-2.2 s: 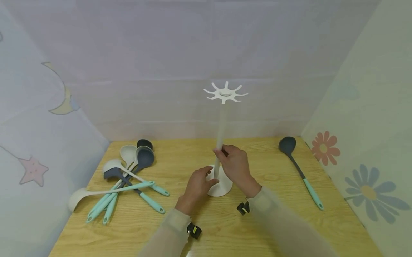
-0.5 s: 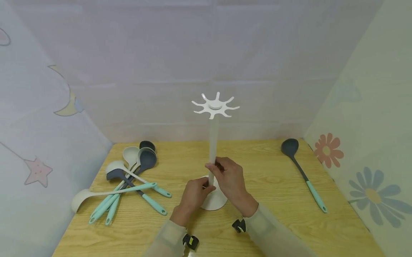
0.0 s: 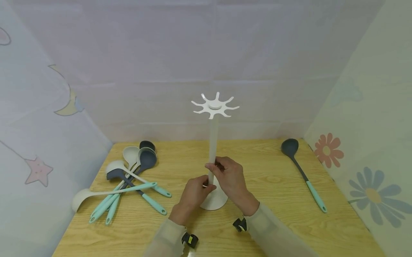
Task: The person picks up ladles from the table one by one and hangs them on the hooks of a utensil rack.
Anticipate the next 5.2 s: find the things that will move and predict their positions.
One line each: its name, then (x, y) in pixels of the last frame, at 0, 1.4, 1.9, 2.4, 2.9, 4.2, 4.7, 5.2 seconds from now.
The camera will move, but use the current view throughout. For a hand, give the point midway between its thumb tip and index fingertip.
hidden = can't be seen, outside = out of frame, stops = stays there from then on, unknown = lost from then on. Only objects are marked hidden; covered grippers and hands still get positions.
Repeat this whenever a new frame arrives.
dark ladle with mint handle: (304, 175) (304, 175) (304, 175) (303, 174) (292, 173) (249, 152) (244, 146) (242, 145)
left hand: (218, 186) (219, 169) stops
right hand: (212, 166) (275, 161) (310, 177) (317, 185) (298, 176) (252, 149) (246, 142) (244, 141)

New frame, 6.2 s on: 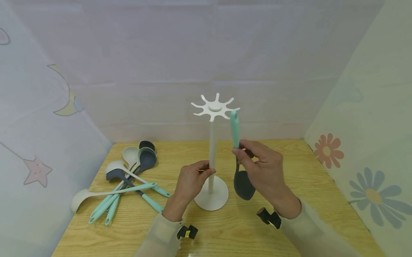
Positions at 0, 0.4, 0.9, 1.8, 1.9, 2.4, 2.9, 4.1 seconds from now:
dark ladle with mint handle: (237, 153) (232, 155) (226, 156) (224, 156) stops
right hand: (238, 151) (233, 153) (227, 152) (226, 152) (227, 152) (228, 146) (227, 143) (240, 110)

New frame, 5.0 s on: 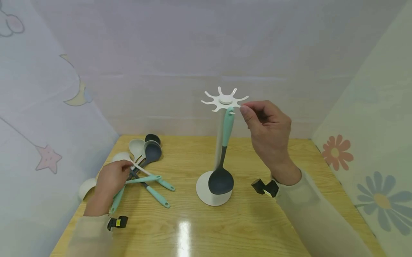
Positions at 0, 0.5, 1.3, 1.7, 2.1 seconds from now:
white ladle with mint handle: (126, 182) (122, 182) (119, 166) (133, 155) (162, 154)
left hand: (135, 167) (130, 182) (124, 168) (139, 153) (169, 153)

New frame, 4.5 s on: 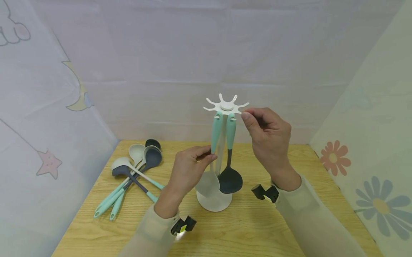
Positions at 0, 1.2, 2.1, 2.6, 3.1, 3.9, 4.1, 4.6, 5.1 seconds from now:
white ladle with mint handle: (142, 175) (142, 175) (142, 175) (145, 174) (145, 168) (138, 147) (138, 146) (123, 145) (146, 145)
left hand: (221, 153) (183, 156) (154, 180) (152, 179) (152, 171) (142, 147) (142, 147) (128, 141) (150, 140)

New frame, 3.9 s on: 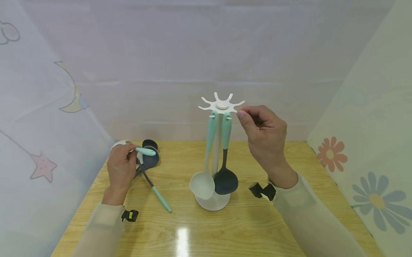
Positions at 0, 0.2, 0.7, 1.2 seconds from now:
white ladle with mint handle: (132, 148) (132, 148) (116, 147) (139, 147)
left hand: (138, 148) (138, 147) (124, 142) (146, 141)

